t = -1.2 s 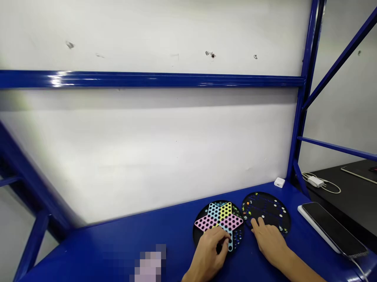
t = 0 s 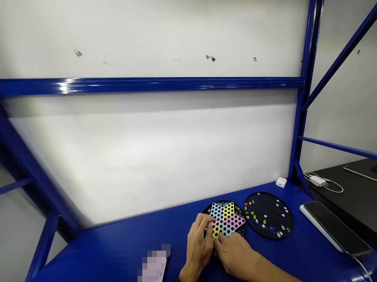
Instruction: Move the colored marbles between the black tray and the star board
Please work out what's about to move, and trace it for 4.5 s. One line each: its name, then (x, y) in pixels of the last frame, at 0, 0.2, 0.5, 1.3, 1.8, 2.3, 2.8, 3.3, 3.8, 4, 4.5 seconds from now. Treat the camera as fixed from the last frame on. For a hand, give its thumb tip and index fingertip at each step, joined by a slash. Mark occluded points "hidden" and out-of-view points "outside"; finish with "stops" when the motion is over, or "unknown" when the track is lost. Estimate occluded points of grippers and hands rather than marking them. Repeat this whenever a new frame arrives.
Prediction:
right hand: (217, 251)/(215, 246) (213, 254)/(211, 244) (203, 267)/(202, 241) (249, 211)/(246, 214) (219, 252)/(217, 253) (215, 251)/(213, 252) (221, 273)/(216, 244) (275, 230)/(272, 231) (282, 238)/(276, 235) (281, 241)/(276, 240) (268, 207)/(268, 211)

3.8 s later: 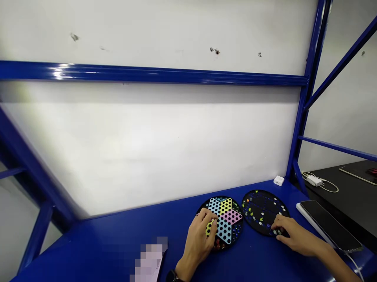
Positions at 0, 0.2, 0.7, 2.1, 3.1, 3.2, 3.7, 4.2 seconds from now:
right hand: (278, 235)/(272, 232) (277, 238)/(272, 237) (265, 204)/(265, 208) (246, 204)/(246, 208) (250, 194)/(250, 199) (248, 196)/(247, 199) (245, 201)/(246, 204) (244, 211)/(244, 213)

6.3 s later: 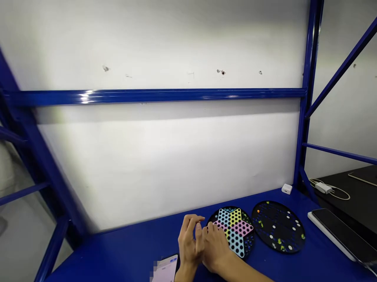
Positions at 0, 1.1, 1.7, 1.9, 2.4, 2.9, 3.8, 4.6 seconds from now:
left hand: (197, 224)/(204, 221) (204, 223)/(210, 222) (198, 225)/(205, 223) (202, 226)/(208, 225) (210, 226)/(215, 227) (212, 226)/(215, 228) stops
right hand: (202, 246)/(201, 231) (283, 246)/(276, 251) (205, 240)/(204, 242) (206, 248)/(207, 250) (291, 229)/(286, 224) (289, 236)/(278, 228) (265, 240)/(267, 247) (274, 205)/(276, 211)

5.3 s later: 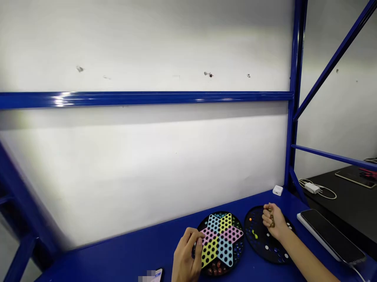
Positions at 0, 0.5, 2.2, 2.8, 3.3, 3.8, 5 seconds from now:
right hand: (269, 200)/(265, 207) (253, 227)/(254, 230) (196, 224)/(194, 223) (191, 228)/(190, 229) (188, 221)/(190, 226) (189, 217)/(192, 223) (251, 219)/(249, 222)

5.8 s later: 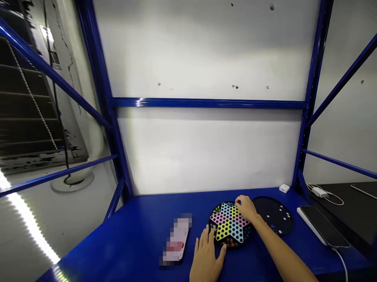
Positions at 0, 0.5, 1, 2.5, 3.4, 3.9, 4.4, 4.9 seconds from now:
round black tray (game lid with printed top): (273, 215) (273, 215) (273, 215) (273, 215) (247, 227) (228, 225) stops
orange marble: (237, 203) (235, 205) (238, 211) hidden hidden hidden hidden hidden
left hand: (221, 244)/(214, 228) (220, 245)/(214, 229) (219, 243)/(211, 227) (218, 246)/(213, 230) (209, 241)/(207, 226) (218, 252)/(215, 229) (221, 251)/(216, 229) (219, 248)/(213, 230)
right hand: (238, 202)/(236, 205) (237, 202)/(234, 206) (238, 210)/(236, 212) (247, 209)/(244, 210) (269, 198)/(268, 201) (244, 207)/(242, 205) (235, 233)/(238, 215) (246, 231)/(249, 220)

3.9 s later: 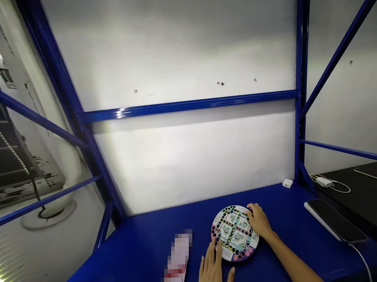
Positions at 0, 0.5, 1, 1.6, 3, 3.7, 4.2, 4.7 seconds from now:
round black tray (game lid with printed top): (235, 233) (236, 233) (237, 232) (236, 232) (239, 226) (274, 220) (275, 214) (275, 214)
left hand: (227, 267)/(221, 241) (230, 267)/(221, 241) (227, 263)/(218, 243) (227, 267)/(217, 242) (227, 264)/(225, 248) (227, 264)/(222, 241) (228, 266)/(224, 243) (228, 265)/(225, 244)
right hand: (249, 212)/(247, 209) (243, 244)/(244, 221) (254, 239)/(256, 225) (255, 244)/(256, 224) (257, 232)/(262, 221) (290, 233)/(283, 228) (277, 237)/(277, 227) (265, 246)/(264, 236)

